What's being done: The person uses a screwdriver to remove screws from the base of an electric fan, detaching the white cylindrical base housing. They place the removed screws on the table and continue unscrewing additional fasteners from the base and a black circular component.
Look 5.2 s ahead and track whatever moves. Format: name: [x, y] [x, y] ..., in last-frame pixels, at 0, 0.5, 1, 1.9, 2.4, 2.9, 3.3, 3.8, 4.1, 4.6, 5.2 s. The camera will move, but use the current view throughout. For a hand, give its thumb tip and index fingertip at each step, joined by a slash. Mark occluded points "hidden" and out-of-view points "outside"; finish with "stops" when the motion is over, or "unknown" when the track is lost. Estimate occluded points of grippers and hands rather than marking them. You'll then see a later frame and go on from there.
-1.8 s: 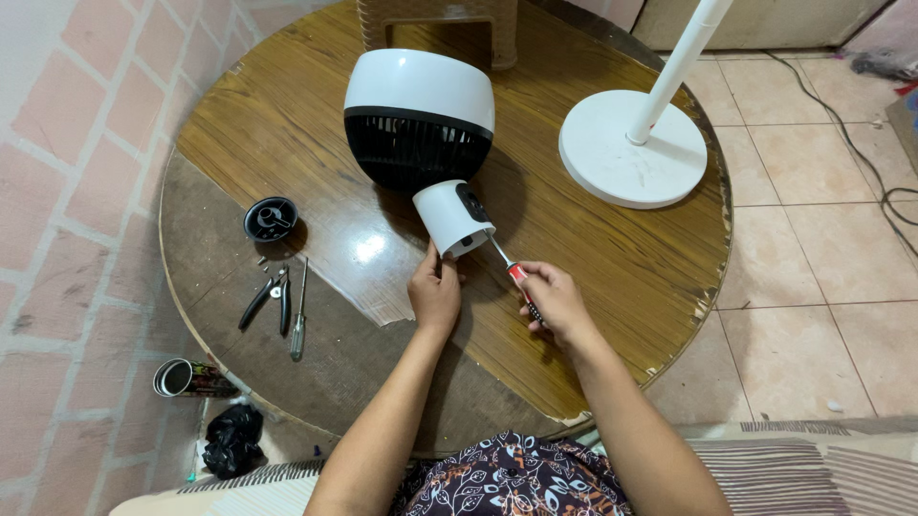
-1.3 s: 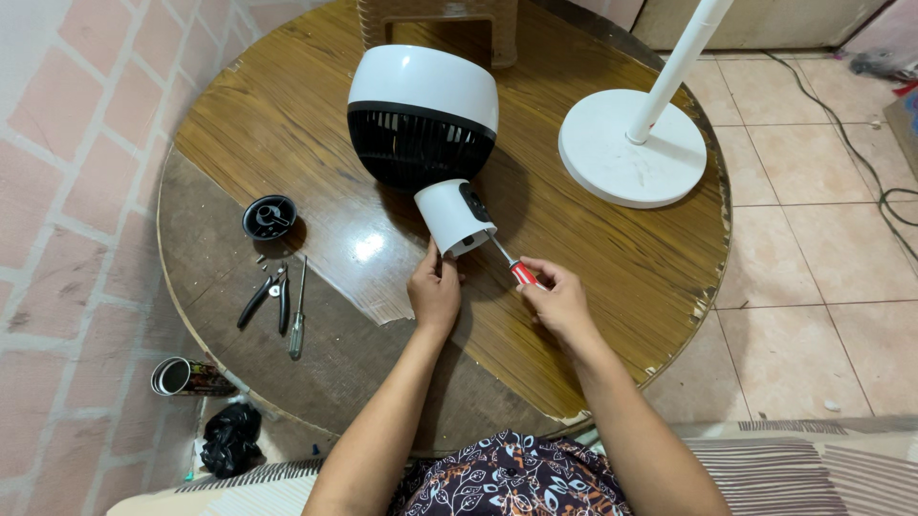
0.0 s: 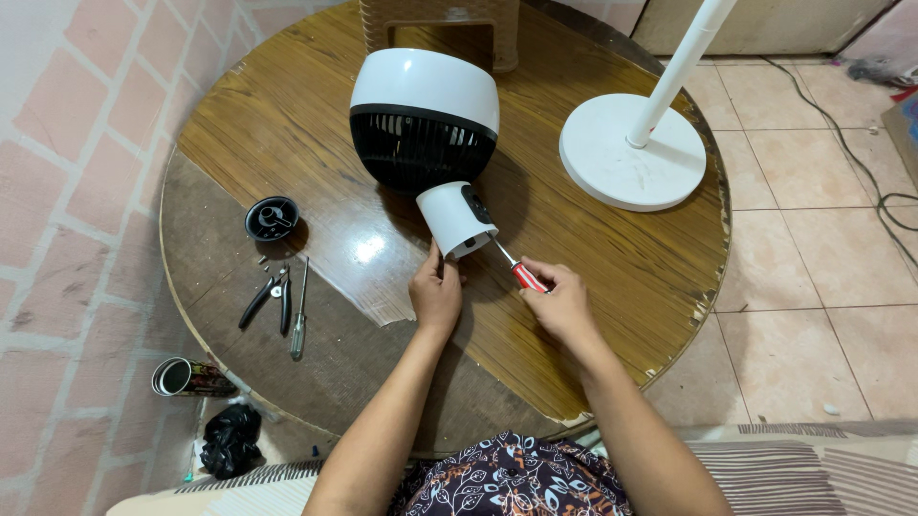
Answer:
right hand: [521, 287]/[522, 252] [523, 289]/[520, 261] [532, 284]/[516, 271] [524, 290]/[524, 264] [520, 293]/[518, 264] [531, 286]/[518, 274] [532, 281]/[525, 269] [523, 293]/[527, 260] [536, 285]/[519, 276] [532, 286]/[528, 271] [527, 289]/[527, 268]

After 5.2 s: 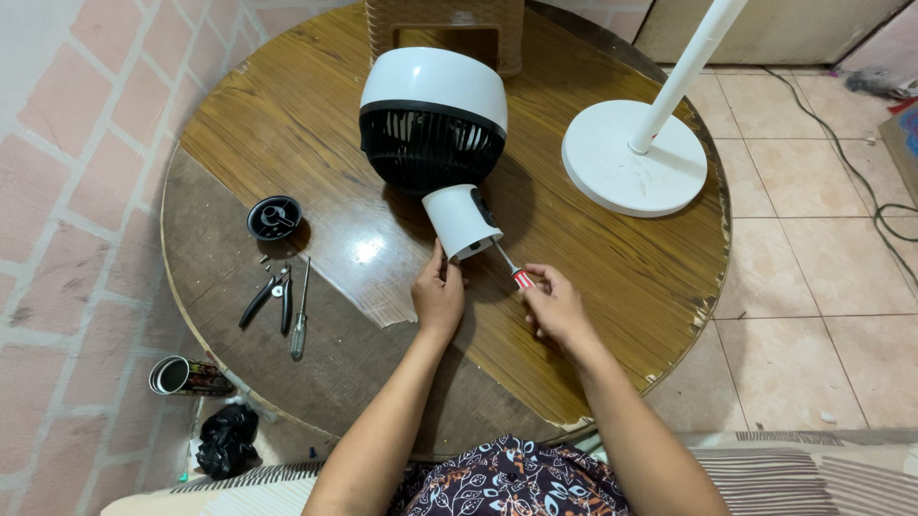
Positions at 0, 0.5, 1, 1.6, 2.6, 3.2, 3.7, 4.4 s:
red and white handled screwdriver: [524, 281] [526, 281] [526, 281] [524, 282] [524, 282] [522, 283] [527, 289] [505, 302]
right hand: [528, 292]/[528, 271] [530, 301]/[526, 265] [535, 301]/[533, 273] [524, 298]/[524, 264] [533, 290]/[529, 271] [531, 290]/[528, 277] [529, 303]/[531, 285] [511, 317]/[507, 297]

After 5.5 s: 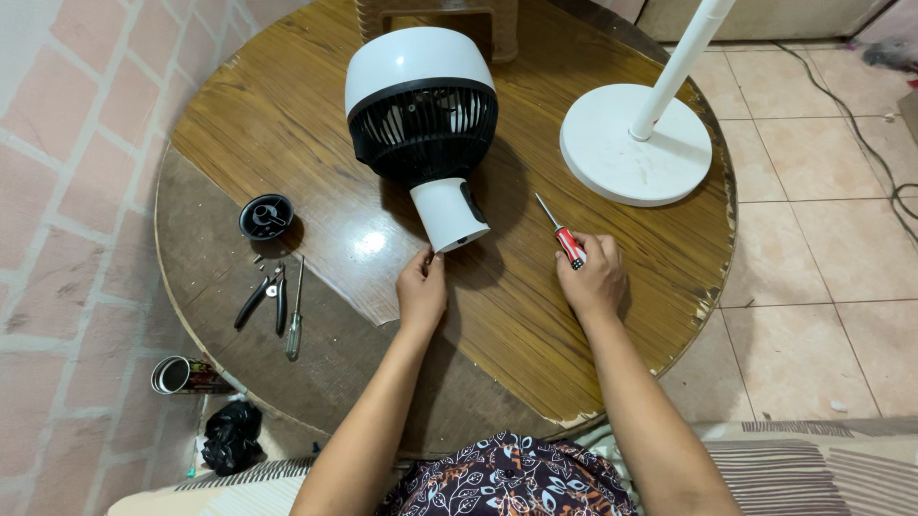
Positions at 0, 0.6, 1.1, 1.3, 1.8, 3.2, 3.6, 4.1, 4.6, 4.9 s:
red and white handled screwdriver: [565, 241] [563, 240] [563, 240] [563, 240] [563, 240] [563, 240] [558, 243] [513, 280] stops
small metal screw: hidden hidden hidden [203, 251] [215, 248] [249, 263] stops
left hand: [439, 252]/[430, 241] [356, 297]/[344, 278] [215, 280]/[226, 277] [202, 273]/[204, 258] [226, 263]/[229, 257] [433, 266]/[395, 231] [438, 259]/[423, 255] [435, 254]/[425, 253] [430, 257]/[430, 260] [439, 241]/[437, 256]
right hand: [560, 255]/[573, 239] [441, 269]/[447, 252] [291, 273]/[282, 257] [285, 262]/[281, 247] [289, 261]/[284, 249] [514, 284]/[509, 278] [555, 259]/[568, 239] [511, 291]/[510, 268] [504, 304]/[499, 287] [506, 301]/[502, 288]

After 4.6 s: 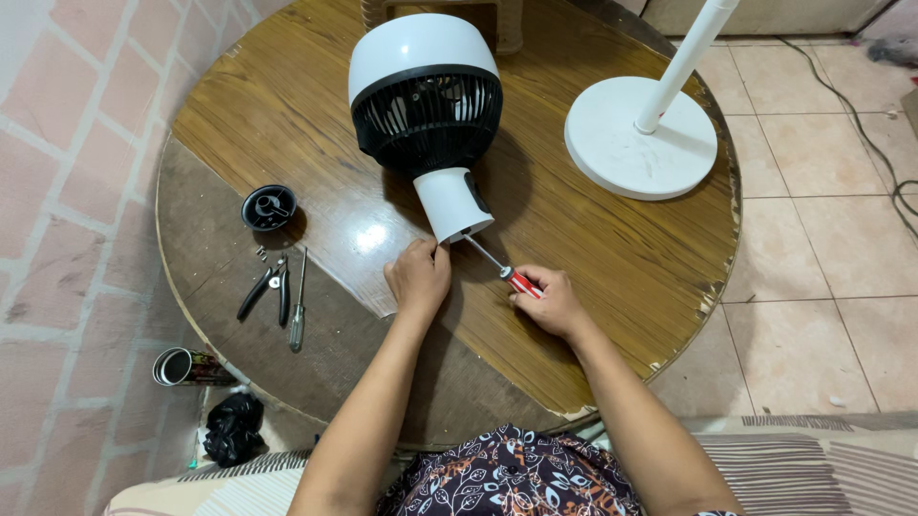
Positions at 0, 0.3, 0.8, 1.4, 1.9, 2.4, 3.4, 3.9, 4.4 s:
black and white fan head: [429, 118] [422, 115] [404, 107] [452, 112] [466, 112] [427, 115] [442, 113] stops
left hand: [439, 247]/[439, 251] [450, 231]/[447, 246] [420, 226]/[400, 183] [456, 232]/[438, 194] [458, 231]/[471, 217] [465, 232]/[471, 226] [467, 235]/[468, 218] [469, 233]/[467, 216] [479, 230]/[488, 239]
right hand: [514, 295]/[509, 279] [515, 293]/[511, 279] [515, 292]/[513, 280] [514, 292]/[512, 280] [513, 288]/[512, 280] [499, 297]/[500, 296] [501, 296]/[497, 295] [500, 294]/[497, 293] [515, 278]/[495, 277]

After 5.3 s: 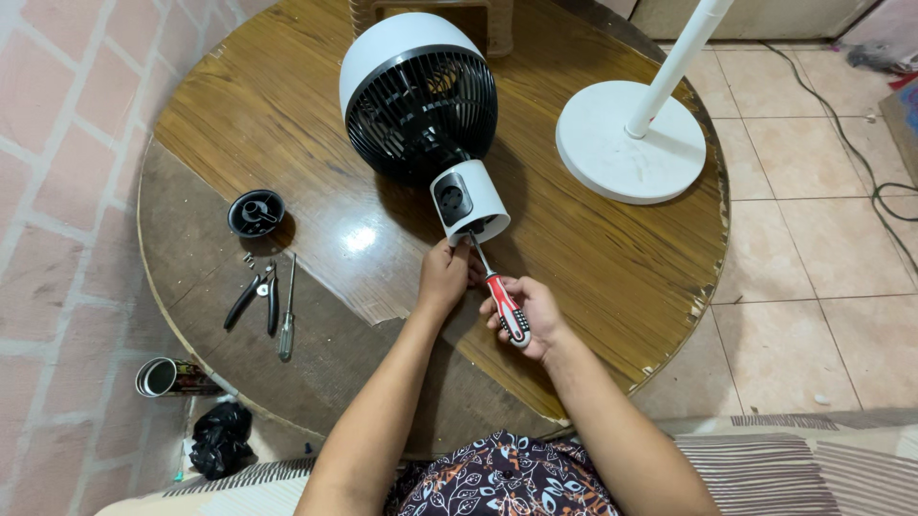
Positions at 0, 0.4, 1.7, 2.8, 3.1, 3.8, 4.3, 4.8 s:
right hand: [510, 282]/[489, 281] [492, 295]/[502, 266] [493, 302]/[498, 275] [501, 300]/[502, 275] [511, 282]/[492, 284] [517, 284]/[492, 287] [507, 285]/[502, 276] [502, 297]/[503, 273]

